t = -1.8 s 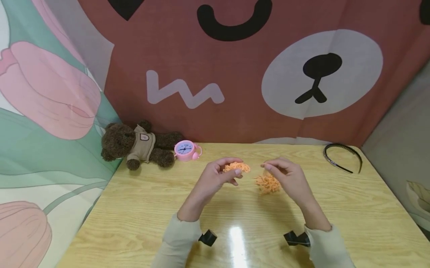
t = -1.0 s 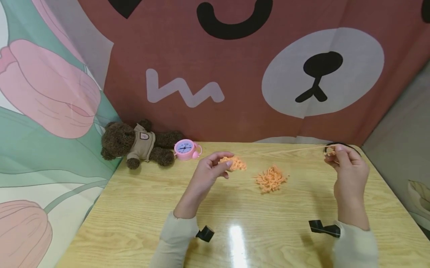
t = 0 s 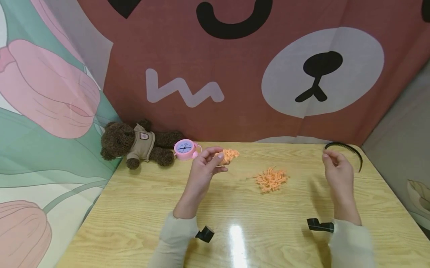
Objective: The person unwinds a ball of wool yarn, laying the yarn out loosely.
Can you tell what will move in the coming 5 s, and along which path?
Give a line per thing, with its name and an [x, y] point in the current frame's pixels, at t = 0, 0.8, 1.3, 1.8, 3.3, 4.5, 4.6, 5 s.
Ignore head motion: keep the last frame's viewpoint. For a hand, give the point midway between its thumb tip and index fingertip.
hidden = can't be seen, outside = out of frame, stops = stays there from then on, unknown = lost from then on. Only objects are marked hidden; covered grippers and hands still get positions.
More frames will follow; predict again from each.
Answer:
orange wool yarn: [228, 156] [244, 168] [239, 163] [227, 152] [220, 152] [225, 160] [226, 160] [220, 160]
left hand: [225, 153] [242, 165] [237, 161] [225, 152] [224, 150] [230, 152] [228, 152] [226, 152]
right hand: [325, 152] [255, 171] [293, 150] [322, 147] [308, 152] [280, 155] [280, 155] [285, 153]

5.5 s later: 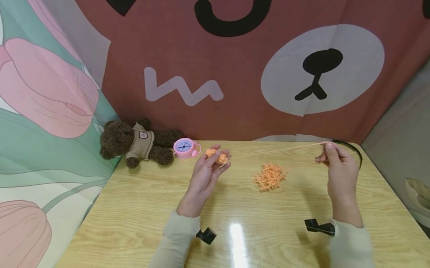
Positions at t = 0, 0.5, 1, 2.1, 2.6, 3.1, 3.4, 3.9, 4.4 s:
orange wool yarn: [218, 156] [212, 153] [222, 158] [226, 158] [220, 156] [217, 154] [219, 155] [231, 160] [227, 157]
left hand: [221, 148] [214, 145] [226, 149] [231, 152] [225, 149] [222, 148] [223, 148] [235, 154] [231, 152]
right hand: [326, 144] [369, 156] [300, 154] [282, 154] [345, 144] [369, 151] [329, 152] [250, 170] [266, 162]

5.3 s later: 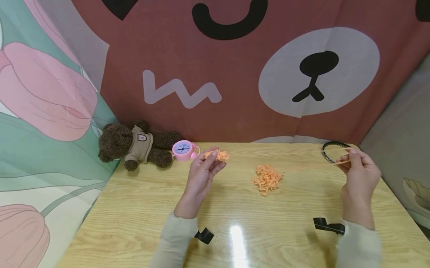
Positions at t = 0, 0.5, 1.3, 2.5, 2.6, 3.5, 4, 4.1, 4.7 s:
orange wool yarn: [218, 156] [221, 156] [238, 166] [223, 157] [222, 158] [230, 158] [223, 156] [220, 155] [215, 155]
left hand: [220, 150] [222, 151] [238, 161] [222, 153] [221, 153] [230, 157] [226, 153] [223, 151] [217, 151]
right hand: [350, 149] [316, 155] [244, 177] [358, 148] [360, 152] [250, 172] [245, 177] [259, 168] [347, 146]

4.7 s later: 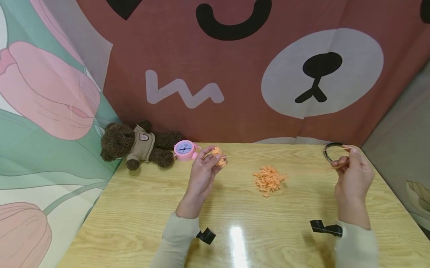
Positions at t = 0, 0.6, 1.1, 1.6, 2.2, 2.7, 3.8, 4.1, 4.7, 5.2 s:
orange wool yarn: [218, 156] [226, 160] [235, 166] [225, 160] [215, 155] [218, 156] [236, 165] [228, 161] [223, 157] [216, 154]
left hand: [219, 151] [228, 155] [237, 160] [228, 155] [217, 151] [219, 152] [238, 159] [232, 156] [227, 154] [219, 152]
right hand: [350, 147] [287, 156] [242, 183] [282, 156] [368, 152] [328, 154] [239, 185] [261, 169] [333, 147] [353, 157]

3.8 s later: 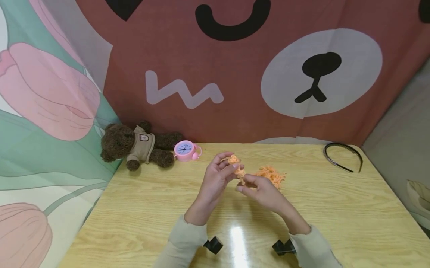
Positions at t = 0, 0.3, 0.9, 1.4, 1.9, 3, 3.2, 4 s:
orange wool yarn: [236, 165] [229, 161] [223, 157] [216, 154] [221, 157] [227, 160] [225, 158] [228, 161]
left hand: [238, 159] [232, 156] [227, 154] [219, 152] [225, 154] [232, 158] [229, 156] [234, 160]
right hand: [239, 185] [261, 169] [333, 147] [353, 156] [306, 153] [277, 158] [299, 151] [307, 158]

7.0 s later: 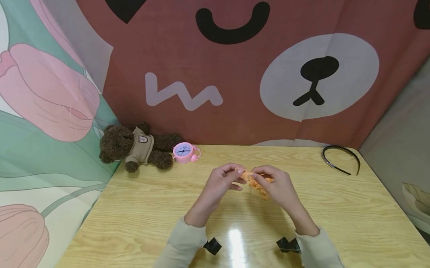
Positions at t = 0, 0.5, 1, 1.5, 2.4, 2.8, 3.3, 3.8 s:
orange wool yarn: [247, 176] [233, 162] [231, 159] [227, 159] [249, 177] [234, 164] [231, 159] [229, 158]
left hand: [246, 169] [232, 160] [227, 157] [222, 156] [242, 168] [230, 161] [224, 157] [220, 156]
right hand: [254, 174] [300, 154] [333, 156] [356, 169] [250, 179] [278, 165] [329, 152] [348, 154]

